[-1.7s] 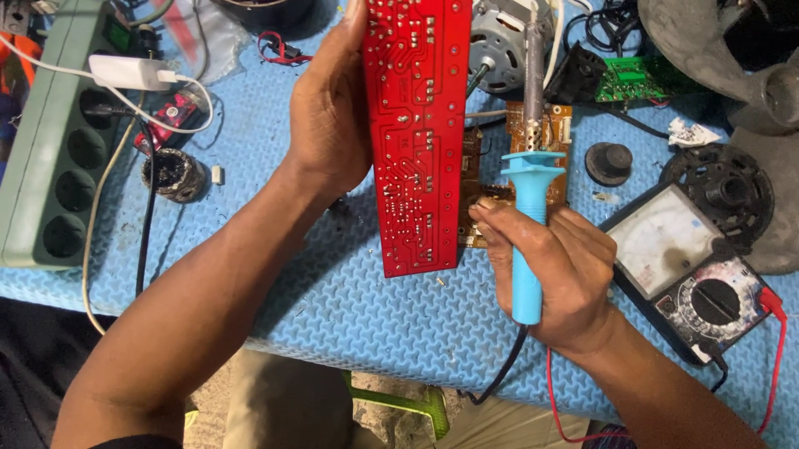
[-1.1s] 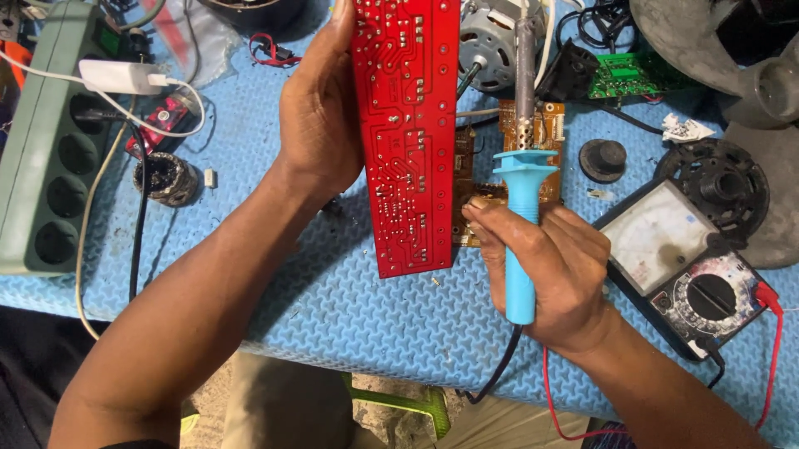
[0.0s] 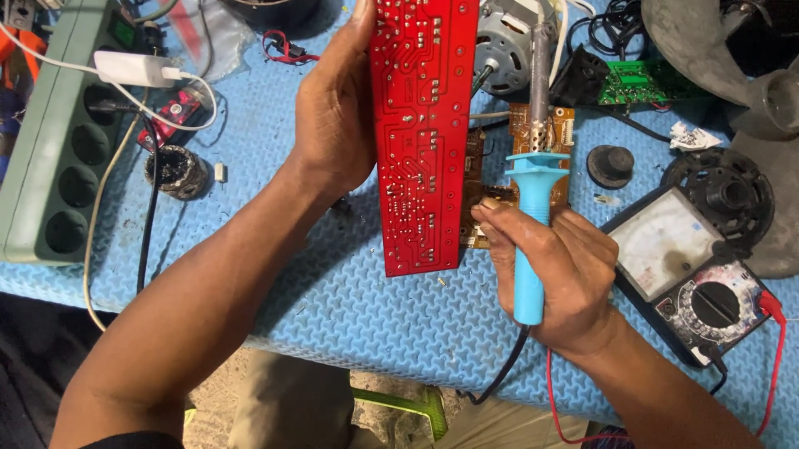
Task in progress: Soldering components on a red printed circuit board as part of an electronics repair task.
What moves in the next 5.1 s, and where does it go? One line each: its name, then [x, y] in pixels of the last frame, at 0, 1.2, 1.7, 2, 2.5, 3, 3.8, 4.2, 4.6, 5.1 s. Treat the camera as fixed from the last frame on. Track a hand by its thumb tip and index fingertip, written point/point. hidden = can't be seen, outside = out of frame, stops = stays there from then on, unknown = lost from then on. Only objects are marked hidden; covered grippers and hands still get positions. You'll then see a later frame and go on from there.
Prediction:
blue-handled soldering iron: [537, 173] [531, 174] [533, 174] [532, 174] [531, 174] [531, 173] [529, 174] [530, 174] [529, 174] [554, 163]

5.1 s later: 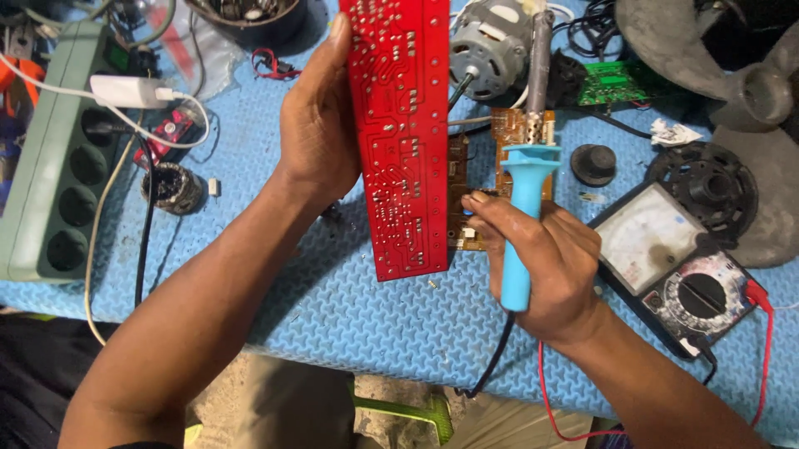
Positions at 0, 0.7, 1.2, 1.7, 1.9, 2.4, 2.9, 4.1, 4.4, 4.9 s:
long red circuit board: [402, 128] [421, 80] outside [676, 13] [726, 13] [705, 12] [693, 28] [540, 27] [535, 25] [513, 24]
blue-handled soldering iron: [531, 165] [638, 133] [641, 103] [677, 150] [714, 173] [702, 154] [704, 181] [557, 155] [556, 101] [575, 94]
left hand: [343, 27]/[390, 24] [346, 33]/[403, 6] unknown
right hand: [481, 221]/[479, 203] [477, 260]/[581, 149] [521, 222]/[584, 112] [634, 239]/[636, 131] [671, 244]/[650, 125] [656, 231]/[639, 104] [650, 235]/[627, 106] [506, 209]/[527, 134] [499, 204]/[527, 132] [481, 191]/[537, 124]

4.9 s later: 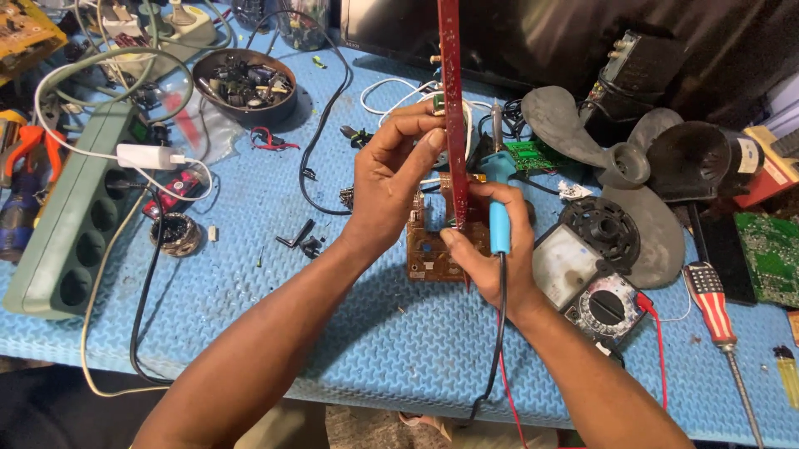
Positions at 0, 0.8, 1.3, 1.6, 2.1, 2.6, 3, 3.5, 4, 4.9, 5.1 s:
long red circuit board: [454, 128] [442, 137] [424, 159] [421, 155] [416, 152] stops
blue-handled soldering iron: [498, 170] [504, 180] [514, 183] [515, 186] [475, 208] [489, 208] [476, 210] [479, 208] [476, 205] [472, 199] [470, 199]
left hand: [434, 137]/[440, 125] [421, 136]/[427, 134] [410, 137]/[412, 135] [409, 127]/[415, 129] [396, 139]/[401, 138] [395, 134]/[401, 135] [399, 127]/[404, 130] [405, 126]/[409, 129] [403, 127]/[409, 126] stops
right hand: [442, 236]/[477, 189] [422, 242]/[468, 192] [484, 222]/[486, 195] [484, 235]/[504, 197] [481, 238]/[489, 213] [487, 238]/[499, 217] [479, 235]/[486, 216] [480, 234]/[485, 213] [479, 230]/[486, 212] [474, 222]/[477, 205] [473, 223]/[477, 205]

